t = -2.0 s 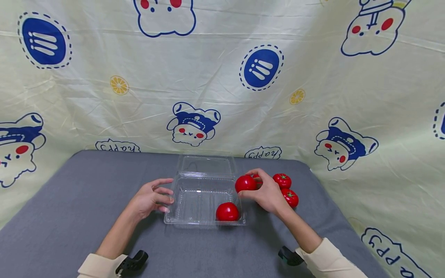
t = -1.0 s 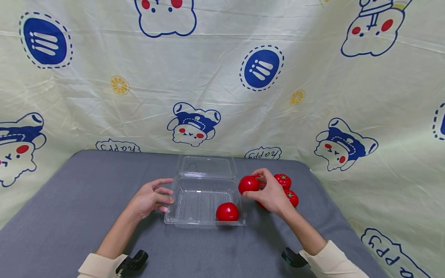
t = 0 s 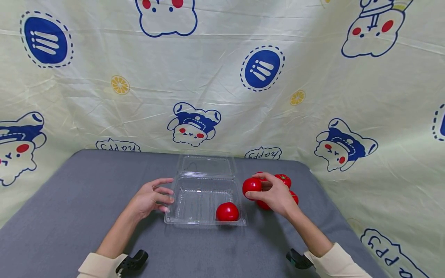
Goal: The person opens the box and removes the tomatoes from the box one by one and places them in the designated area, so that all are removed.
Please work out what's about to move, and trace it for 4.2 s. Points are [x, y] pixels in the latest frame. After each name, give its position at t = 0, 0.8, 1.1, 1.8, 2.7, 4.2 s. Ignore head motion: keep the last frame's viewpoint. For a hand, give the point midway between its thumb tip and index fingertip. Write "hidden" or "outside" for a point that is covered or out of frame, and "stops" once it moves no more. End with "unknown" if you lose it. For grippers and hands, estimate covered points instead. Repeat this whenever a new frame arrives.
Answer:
red tomato: [252, 187] [256, 187] [257, 189] [259, 194] [263, 208] [272, 219]
right hand: [259, 184] [262, 183] [264, 185] [263, 190] [267, 206] [276, 219]

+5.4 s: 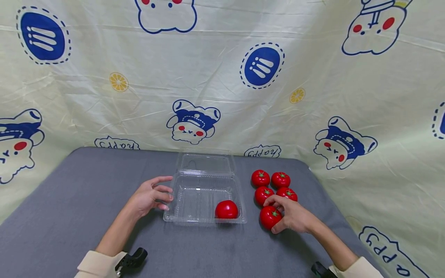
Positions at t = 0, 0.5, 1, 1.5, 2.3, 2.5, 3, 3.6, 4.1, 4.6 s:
right hand: [274, 217] [275, 216] [274, 207] [263, 199] [235, 197] [232, 199] [232, 204] stops

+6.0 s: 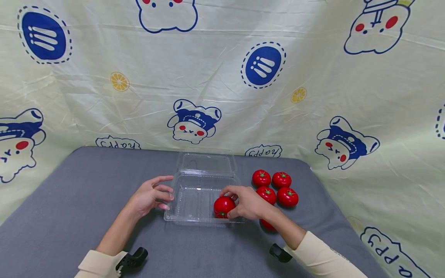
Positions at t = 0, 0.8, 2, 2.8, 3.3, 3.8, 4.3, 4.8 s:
red tomato: [225, 207] [225, 207] [227, 195] [229, 193] [230, 193] [233, 192] [236, 192] [238, 193]
right hand: [232, 205] [229, 203] [231, 194] [235, 191] [234, 191] [237, 191] [240, 191] [241, 192]

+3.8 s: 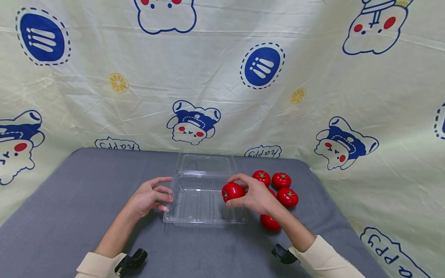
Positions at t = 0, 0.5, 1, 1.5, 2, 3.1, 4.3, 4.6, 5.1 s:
red tomato: [233, 193] [235, 193] [238, 193] [238, 193] [240, 194] [262, 193] [294, 207] [296, 211] [296, 216]
right hand: [237, 192] [239, 192] [240, 193] [242, 192] [244, 192] [267, 189] [298, 202] [299, 206] [300, 211]

